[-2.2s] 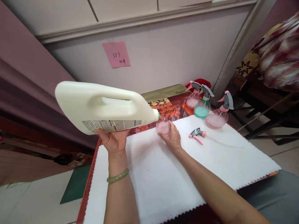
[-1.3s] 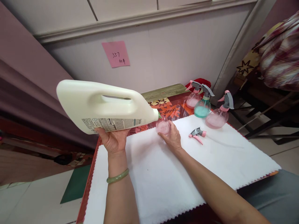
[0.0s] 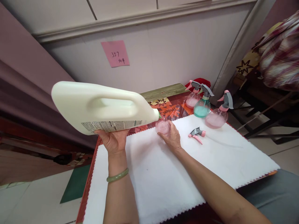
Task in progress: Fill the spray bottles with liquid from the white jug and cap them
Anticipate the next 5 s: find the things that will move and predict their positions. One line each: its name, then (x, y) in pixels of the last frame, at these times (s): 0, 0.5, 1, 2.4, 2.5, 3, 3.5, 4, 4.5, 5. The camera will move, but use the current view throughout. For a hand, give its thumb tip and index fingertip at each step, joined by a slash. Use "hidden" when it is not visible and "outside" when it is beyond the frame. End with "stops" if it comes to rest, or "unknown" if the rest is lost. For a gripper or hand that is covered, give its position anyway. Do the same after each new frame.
left hand: (94, 130)/(100, 112) (95, 130)/(100, 112) (95, 129)/(101, 112) (96, 128)/(103, 111) (96, 128)/(103, 110) (95, 129)/(102, 110) (96, 128)/(104, 110) (95, 129)/(102, 111) (96, 128)/(103, 111) (118, 125)/(108, 114)

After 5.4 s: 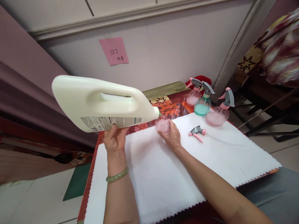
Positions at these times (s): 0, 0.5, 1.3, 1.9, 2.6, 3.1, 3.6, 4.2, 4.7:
white plastic jug: (101, 106) (101, 104) (100, 102) (100, 102) (100, 101) (100, 101) (99, 100) stops

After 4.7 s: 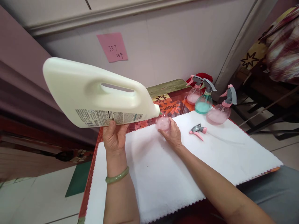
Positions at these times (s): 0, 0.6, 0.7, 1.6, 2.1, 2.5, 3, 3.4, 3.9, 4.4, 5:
white plastic jug: (96, 96) (95, 95) (95, 95) (95, 94) (95, 94) (94, 93) (94, 93) (93, 92) (94, 90) stops

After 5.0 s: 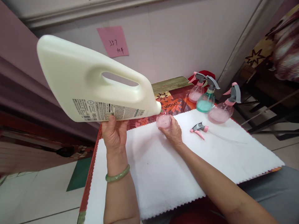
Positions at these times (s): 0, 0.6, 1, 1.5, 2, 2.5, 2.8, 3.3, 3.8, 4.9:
white plastic jug: (93, 82) (92, 81) (90, 79) (88, 79) (90, 78) (91, 75) (92, 69) (95, 69) (100, 63) (114, 62)
left hand: (114, 115)/(108, 103) (115, 114)/(104, 102) (116, 114)/(104, 101) (119, 112)/(110, 101) (119, 108)/(112, 96) (121, 106)/(114, 94) (122, 104)/(116, 94) (122, 103)/(115, 93) (127, 99)/(116, 83) (132, 93)/(116, 76)

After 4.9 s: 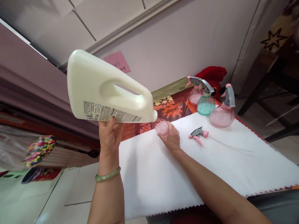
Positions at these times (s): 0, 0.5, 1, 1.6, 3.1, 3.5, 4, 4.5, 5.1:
white plastic jug: (107, 92) (111, 90) (115, 90) (111, 94) (123, 158) (116, 152) (112, 151) stops
left hand: (116, 118)/(106, 105) (117, 116)/(105, 102) (117, 115)/(105, 103) (114, 119)/(107, 106) (110, 161)/(124, 161) (117, 167)/(123, 168) (132, 174)/(133, 171) (163, 163)/(159, 156) (171, 129)/(155, 124)
right hand: (160, 133)/(167, 122) (160, 133)/(169, 121) (170, 129)/(174, 120) (172, 128)/(171, 120) (136, 146)/(130, 140) (130, 148)/(133, 144) (161, 147)/(161, 137) (205, 140)/(204, 136) (203, 136)/(205, 135)

